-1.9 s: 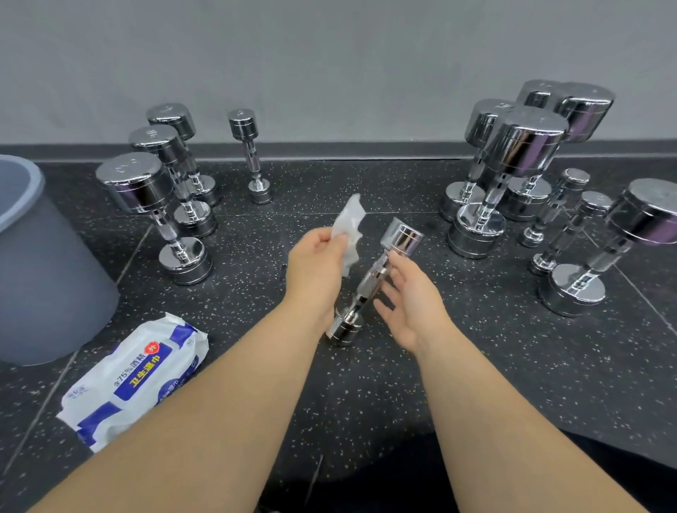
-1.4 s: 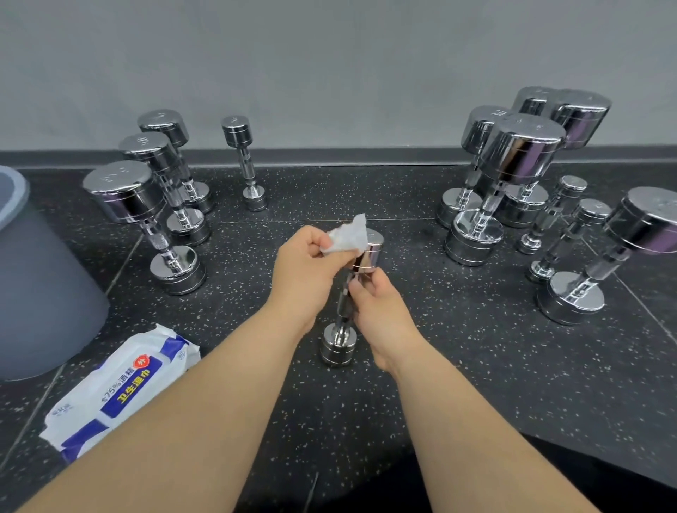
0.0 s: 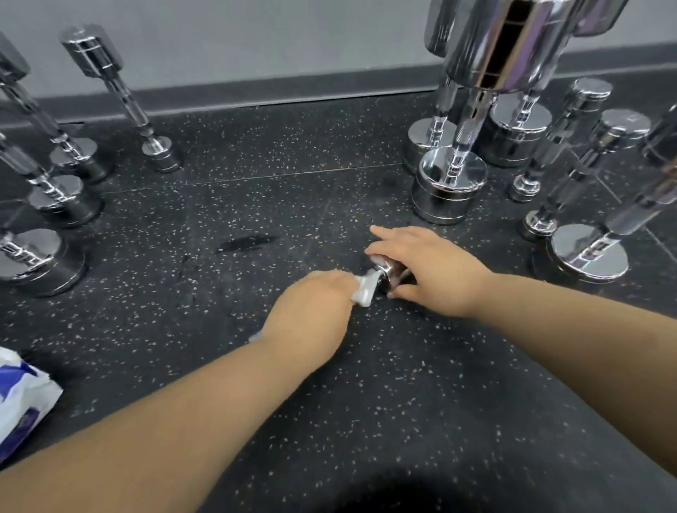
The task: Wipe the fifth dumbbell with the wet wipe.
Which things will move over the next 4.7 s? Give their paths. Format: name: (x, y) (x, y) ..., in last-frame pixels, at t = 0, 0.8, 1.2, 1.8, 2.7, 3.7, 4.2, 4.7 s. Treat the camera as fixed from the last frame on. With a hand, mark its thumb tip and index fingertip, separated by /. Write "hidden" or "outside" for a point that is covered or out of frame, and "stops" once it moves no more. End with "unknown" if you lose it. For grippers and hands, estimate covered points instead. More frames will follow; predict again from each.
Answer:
small chrome dumbbell: (376, 277) (345, 301) (356, 296) (337, 311) (353, 296) (325, 238) (301, 230) (275, 220)
white wet wipe: (366, 288) (337, 315) (356, 300) (342, 272) hidden (318, 232) (292, 219) (268, 209)
left hand: (337, 294)/(350, 292) (333, 315)/(313, 323) (349, 313)/(337, 304) (330, 279)/(331, 277) (342, 284)/(338, 298) (318, 249)/(321, 241) (286, 236)/(298, 220) (256, 227)/(269, 211)
right hand: (389, 293)/(363, 253) (378, 292)/(366, 240) (378, 293)/(366, 242) (375, 292)/(364, 239) (375, 293)/(363, 243) (340, 230)/(325, 200) (307, 200)/(299, 181) (292, 182)/(284, 184)

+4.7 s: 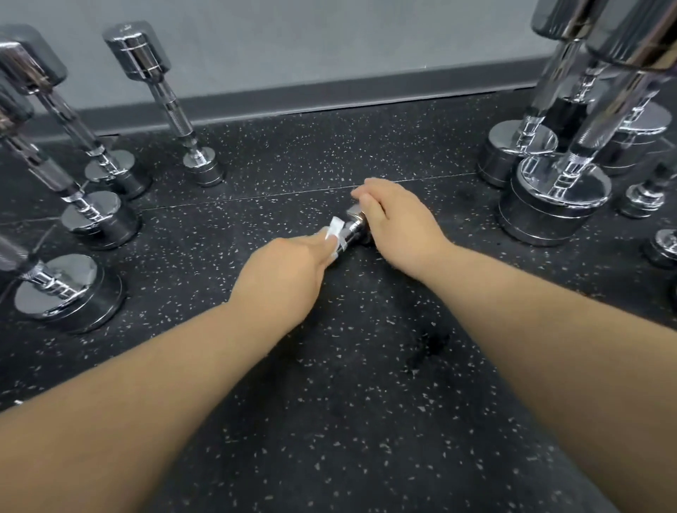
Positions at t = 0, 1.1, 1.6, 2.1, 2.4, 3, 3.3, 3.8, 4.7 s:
small chrome dumbbell: (341, 241) (298, 239) (299, 265) (328, 296) (266, 359) outside outside outside outside
white wet wipe: (335, 228) (273, 242) (278, 253) (269, 281) (162, 239) (183, 312) hidden (239, 512) hidden
left hand: (322, 251)/(335, 231) (273, 265)/(266, 269) (272, 295)/(284, 269) (292, 381)/(289, 290) (239, 386)/(197, 243) (309, 495)/(230, 384) outside/(287, 487) outside outside/(281, 438)
right hand: (362, 197)/(349, 199) (321, 188)/(313, 180) (342, 248)/(313, 215) (326, 315)/(304, 310) (276, 354)/(255, 326) outside/(222, 343) unknown

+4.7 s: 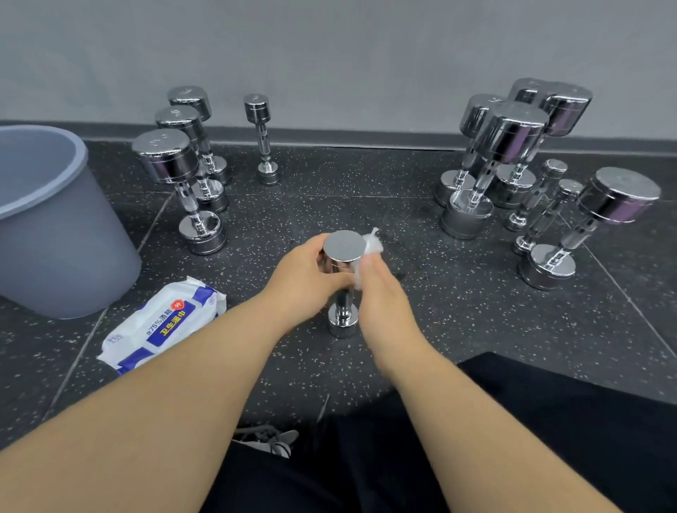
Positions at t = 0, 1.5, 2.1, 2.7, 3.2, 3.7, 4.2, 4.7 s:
small chrome dumbbell: (344, 290) (348, 290) (349, 287) (349, 286) (354, 249) (342, 289) stops
white wet wipe: (369, 250) (353, 233) (318, 250) (365, 271) (342, 249) (338, 242) (314, 228) (321, 235)
left hand: (359, 278)/(353, 242) (351, 276)/(342, 242) (338, 266)/(333, 247) (358, 265)/(327, 255) (346, 269)/(357, 281) (374, 254)/(332, 244) (323, 221)/(341, 246) (333, 237)/(350, 250)
right hand: (362, 249)/(333, 255) (372, 223)/(355, 221) (332, 282)/(336, 253) (349, 270)/(345, 273) (346, 275)/(341, 262) (346, 281)/(333, 261) (336, 278)/(336, 268) (337, 274)/(333, 262)

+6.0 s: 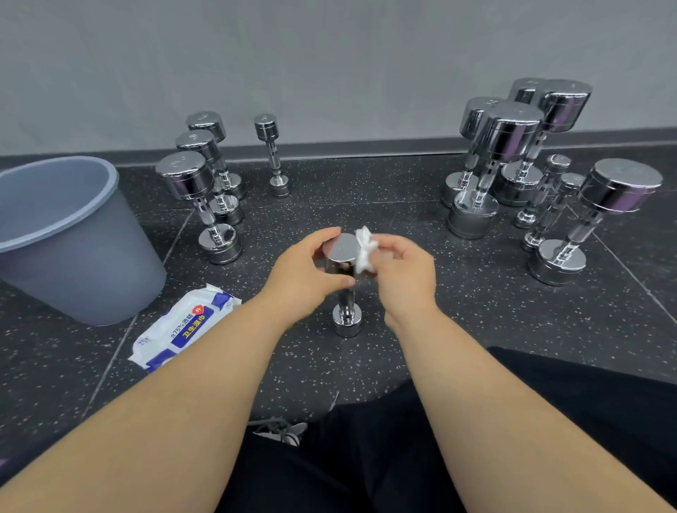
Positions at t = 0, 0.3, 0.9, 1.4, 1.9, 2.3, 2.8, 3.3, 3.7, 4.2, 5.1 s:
small chrome dumbbell: (346, 290) (346, 291) (345, 289) (348, 290) (345, 289) (346, 289) (349, 291) (347, 288) (344, 288) (329, 266) (272, 173)
white wet wipe: (365, 250) (346, 249) (364, 256) (348, 232) (364, 260) (358, 282) (345, 282) (338, 280) (338, 276) (313, 247) (263, 165)
left hand: (352, 284)/(339, 231) (347, 280)/(346, 232) (343, 279)/(335, 228) (345, 281)/(345, 231) (340, 279)/(346, 236) (342, 277)/(351, 235) (328, 278)/(344, 244) (327, 236)/(346, 245) (325, 250)/(338, 255) (311, 207)/(323, 218) (254, 132)/(258, 143)
right hand: (371, 259)/(362, 239) (369, 249)/(361, 224) (361, 274)/(343, 273) (355, 249)/(348, 252) (364, 275)/(353, 259) (367, 294)/(355, 275) (367, 278)/(358, 267) (351, 238)/(338, 261) (355, 231)/(341, 265) (319, 252)/(305, 221) (267, 163)/(260, 145)

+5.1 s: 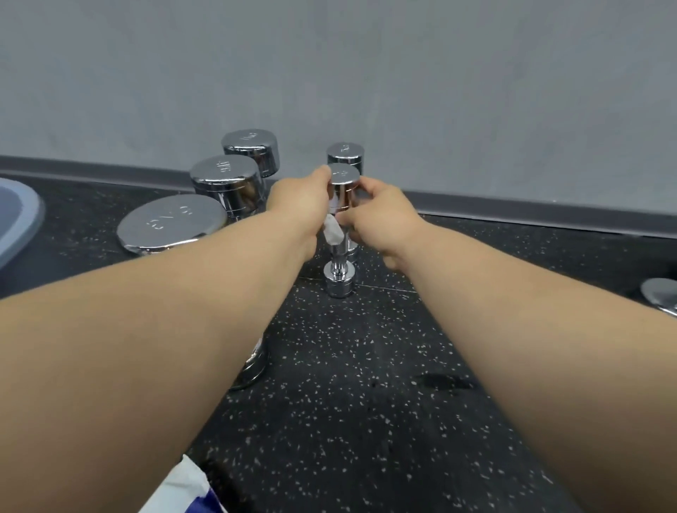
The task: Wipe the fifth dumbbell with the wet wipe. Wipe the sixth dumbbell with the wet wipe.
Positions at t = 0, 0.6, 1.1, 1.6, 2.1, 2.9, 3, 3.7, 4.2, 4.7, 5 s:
white wet wipe: (333, 227) (634, 264) outside hidden hidden hidden hidden hidden hidden hidden hidden
large 9 kg chrome dumbbell: outside outside outside outside outside (667, 422) outside hidden hidden hidden hidden
left hand: (327, 170)/(332, 189) (624, 211)/(674, 208) outside outside outside (550, 315)/(599, 364) (584, 327)/(650, 392) unknown
right hand: (339, 224)/(334, 194) outside outside outside outside outside outside unknown

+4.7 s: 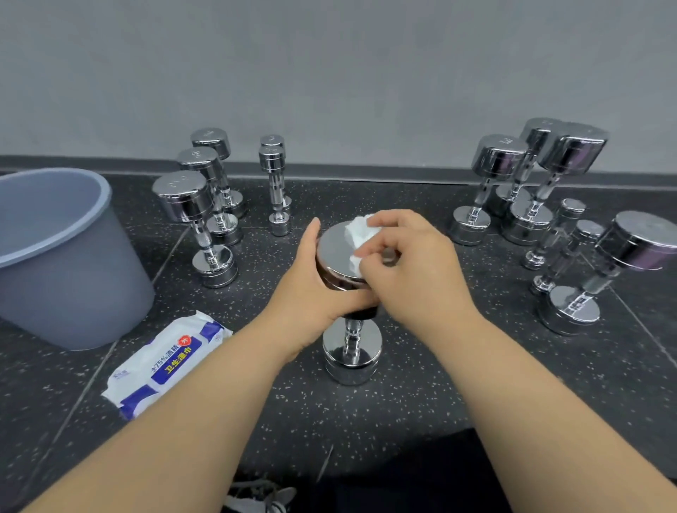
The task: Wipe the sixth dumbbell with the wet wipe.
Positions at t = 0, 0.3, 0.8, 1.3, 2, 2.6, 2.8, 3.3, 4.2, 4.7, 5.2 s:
white wet wipe: (361, 237) (352, 240) (335, 244) (352, 252) (378, 236) (404, 237) (404, 259) (406, 266) (394, 287) (377, 293) (364, 292)
left hand: (390, 303)/(326, 214) (381, 305)/(353, 240) (380, 308)/(351, 242) (376, 308)/(359, 255) (384, 308)/(350, 243) (338, 240)/(358, 255) (336, 245)/(356, 249) (334, 241)/(355, 242) (335, 240)/(346, 255) (333, 243)/(349, 262) (310, 247)/(340, 264)
right hand: (372, 252)/(355, 251) (375, 248)/(358, 250) (355, 235)/(325, 215) (374, 258)/(341, 238) (389, 256)/(371, 227) (404, 234)/(377, 240) (402, 254)/(381, 244) (399, 257)/(371, 275) (386, 293)/(390, 277) (374, 304)/(382, 302) (366, 298)/(373, 305)

